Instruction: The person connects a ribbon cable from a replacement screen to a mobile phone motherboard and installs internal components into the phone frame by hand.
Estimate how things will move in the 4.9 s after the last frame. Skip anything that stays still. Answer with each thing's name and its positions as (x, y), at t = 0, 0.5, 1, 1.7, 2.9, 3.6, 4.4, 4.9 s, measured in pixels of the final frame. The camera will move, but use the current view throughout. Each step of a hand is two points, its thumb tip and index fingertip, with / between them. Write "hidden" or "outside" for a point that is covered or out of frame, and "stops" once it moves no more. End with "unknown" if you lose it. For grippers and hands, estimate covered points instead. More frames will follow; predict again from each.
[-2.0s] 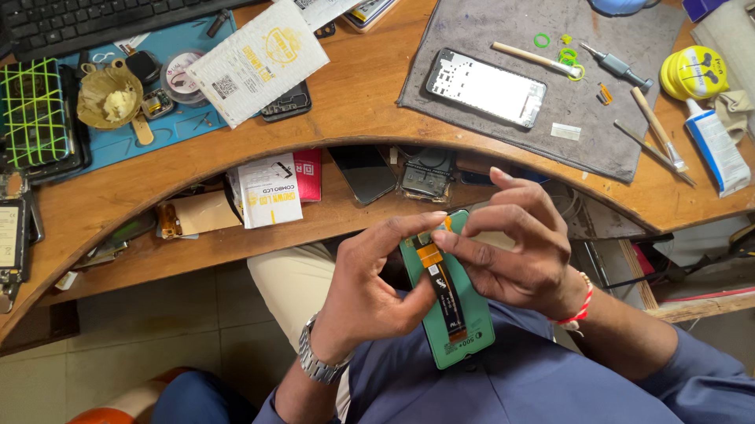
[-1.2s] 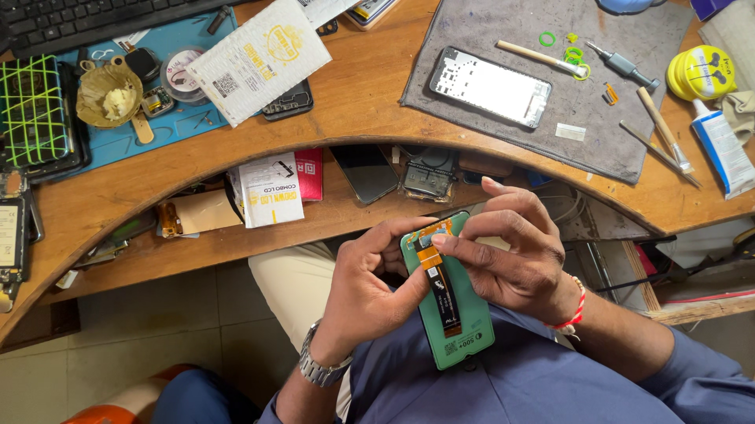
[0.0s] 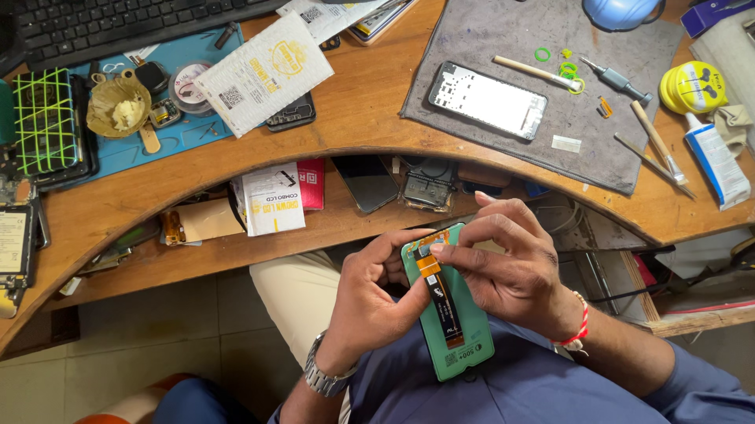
green-backed replacement screen with ribbon cable: (449, 306) (449, 305) (445, 305) (447, 306) (424, 306) (420, 299) (471, 201) (490, 189)
left hand: (434, 276)/(432, 235) (420, 292)/(428, 233) (385, 237)/(416, 242) (411, 245)/(411, 254) (401, 231)/(399, 262) (389, 239)/(391, 248) (396, 221)/(409, 221) (388, 224)/(429, 222)
right hand: (443, 273)/(433, 251) (442, 265)/(432, 248) (441, 277)/(426, 255) (442, 279)/(425, 255) (423, 287)/(414, 277) (473, 232)/(473, 203) (451, 260)/(429, 166) (492, 244)/(451, 160)

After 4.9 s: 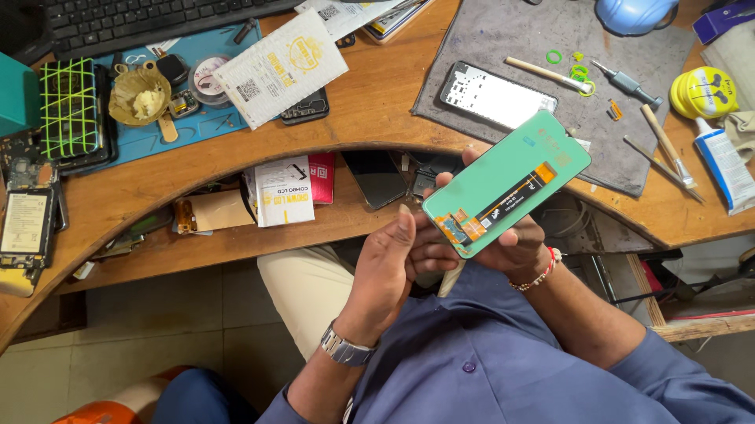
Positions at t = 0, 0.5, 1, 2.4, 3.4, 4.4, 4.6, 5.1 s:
green-backed replacement screen with ribbon cable: (506, 184) (509, 188) (532, 187) (751, 151) (706, 134) (719, 105) (651, 75) (595, 99)
phone frame with motherboard: (497, 100) (497, 100) (497, 100) (497, 100) (522, 98) (526, 81) (521, 71) (490, 48)
left hand: (403, 215)/(444, 214) (431, 225)/(446, 235) (439, 223)/(455, 226) (434, 207)/(414, 181) (502, 98)/(451, 80) (508, 89)/(496, 80) (499, 86)/(486, 60) (467, 74)/(444, 24)
right hand: (507, 237)/(468, 154) (516, 243)/(465, 159) (525, 252)/(484, 159) (735, 206)/(698, 133) (653, 191)/(654, 114) (646, 164)/(680, 86) (603, 142)/(663, 61) (569, 168)/(611, 82)

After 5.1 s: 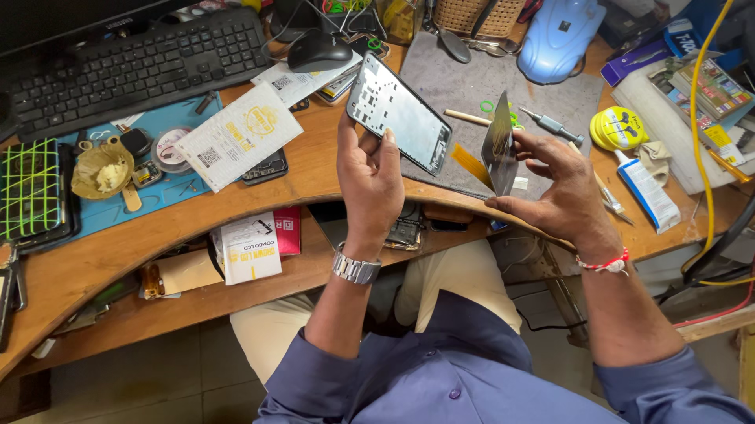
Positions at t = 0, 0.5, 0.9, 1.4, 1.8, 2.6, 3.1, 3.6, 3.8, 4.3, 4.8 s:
green-backed replacement screen with ribbon cable: (500, 146) (521, 139) (543, 175) (515, 218) (519, 216) (519, 219) (532, 216) (532, 216) (539, 197) (503, 174) (501, 172)
phone frame with motherboard: (399, 115) (394, 135) (421, 181) (431, 183) (438, 183) (442, 188) (449, 206) (452, 211) (443, 211) (415, 169) (404, 143)
left hand: (390, 135)/(365, 96) (369, 151)/(316, 111) (413, 172)/(417, 166) (456, 195)/(440, 181) (445, 192)/(447, 180) (450, 192)/(447, 185) (452, 194)/(457, 194) (455, 194)/(461, 198) (462, 209)/(450, 201) (387, 166)/(408, 155) (368, 146)/(396, 126)
right hand: (491, 204)/(510, 132) (494, 198)/(499, 128) (477, 220)/(505, 135) (451, 237)/(481, 166) (459, 239)/(488, 162) (458, 241)/(487, 164) (463, 247)/(491, 163) (464, 249)/(493, 164) (468, 232)/(497, 150) (498, 239)/(512, 166) (502, 236)/(513, 160)

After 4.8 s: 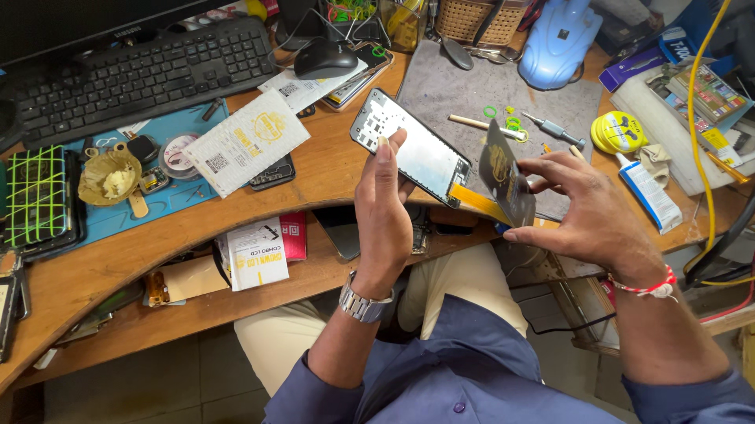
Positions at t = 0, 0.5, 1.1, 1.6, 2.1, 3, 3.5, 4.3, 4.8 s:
green-backed replacement screen with ribbon cable: (506, 177) (499, 173) (507, 158) (504, 162) (493, 155) (465, 150) (451, 146) (427, 201) (426, 202)
phone frame with motherboard: (412, 148) (414, 142) (427, 141) (445, 135) (453, 133) (443, 136) (429, 139) (421, 205) (421, 207)
left hand: (378, 151)/(403, 132) (388, 148)/(411, 127) (417, 156)/(430, 133) (459, 191)/(447, 138) (474, 210)/(456, 144) (477, 199)/(466, 153) (475, 198)/(370, 139) (358, 192)/(411, 130) (353, 194)/(405, 133)
right hand: (508, 239)/(517, 165) (504, 234)/(511, 160) (484, 215)/(492, 141) (477, 215)/(491, 139) (472, 204)/(482, 133) (460, 206)/(469, 136) (461, 209)/(473, 140) (430, 261)/(450, 175) (430, 263)/(451, 173)

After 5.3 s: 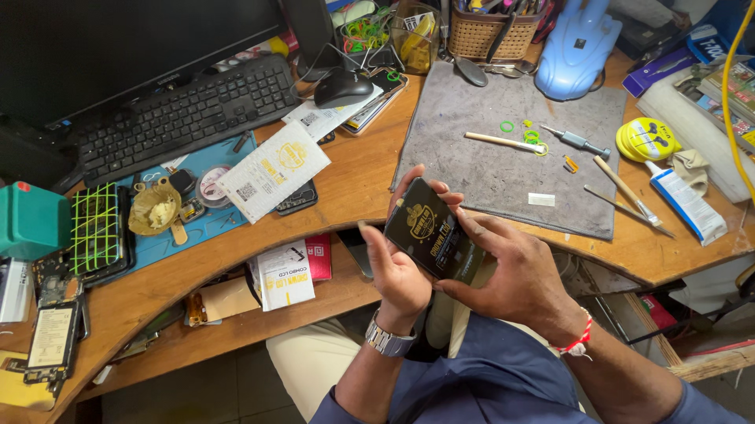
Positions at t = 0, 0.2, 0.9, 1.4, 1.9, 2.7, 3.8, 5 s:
green-backed replacement screen with ribbon cable: (435, 234) (434, 237) (431, 249) (421, 253) (423, 236) hidden hidden hidden
phone frame with motherboard: hidden hidden hidden hidden hidden (434, 197) (446, 175) (446, 174)
left hand: (354, 226)/(417, 167) (428, 209)/(408, 171) (416, 209)/(409, 182) (385, 200)/(388, 201) (373, 184)/(380, 183) (377, 169)/(420, 151) (391, 141)/(457, 137) (388, 143)/(458, 141)
right hand: (441, 292)/(460, 209) (440, 287)/(459, 208) (468, 262)/(456, 242) (459, 273)/(454, 247) (467, 262)/(467, 247) (487, 232)/(493, 202) (460, 203)/(455, 187) (457, 208)/(459, 181)

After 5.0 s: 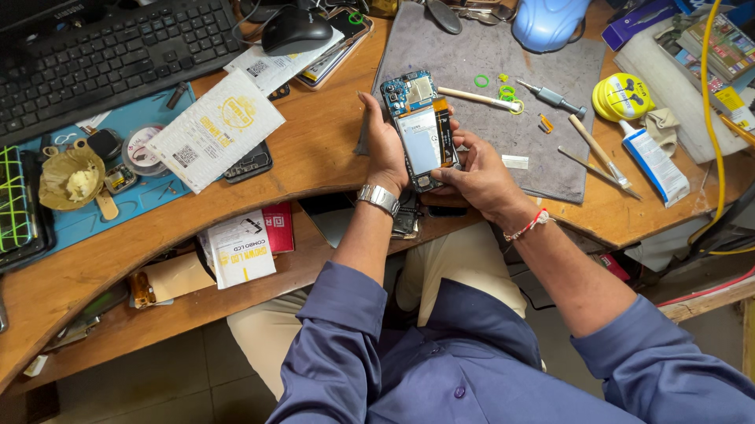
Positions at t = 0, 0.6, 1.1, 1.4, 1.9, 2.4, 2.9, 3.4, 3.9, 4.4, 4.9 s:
phone frame with motherboard: (421, 132) (421, 133) (420, 134) (420, 134) (418, 132) (421, 132) (420, 133) (437, 135) (426, 130) (429, 136) (437, 143)
left hand: (355, 95)/(435, 93) (355, 96)/(432, 86) (353, 96)/(431, 85) (354, 97)/(433, 90) (355, 98)/(430, 95) (359, 98)/(430, 92) (356, 97)/(433, 85) (373, 105)/(416, 87) (364, 91)/(433, 90) (426, 98)/(455, 111) (450, 146)/(462, 120)
right hand: (433, 171)/(435, 140) (438, 167)/(439, 144) (436, 172)/(438, 146) (434, 173)/(435, 136) (441, 171)/(440, 135) (440, 170)/(439, 134) (439, 173)/(439, 131) (460, 179)/(458, 140) (446, 175)/(450, 125) (443, 129)/(460, 89) (446, 129)/(449, 111)

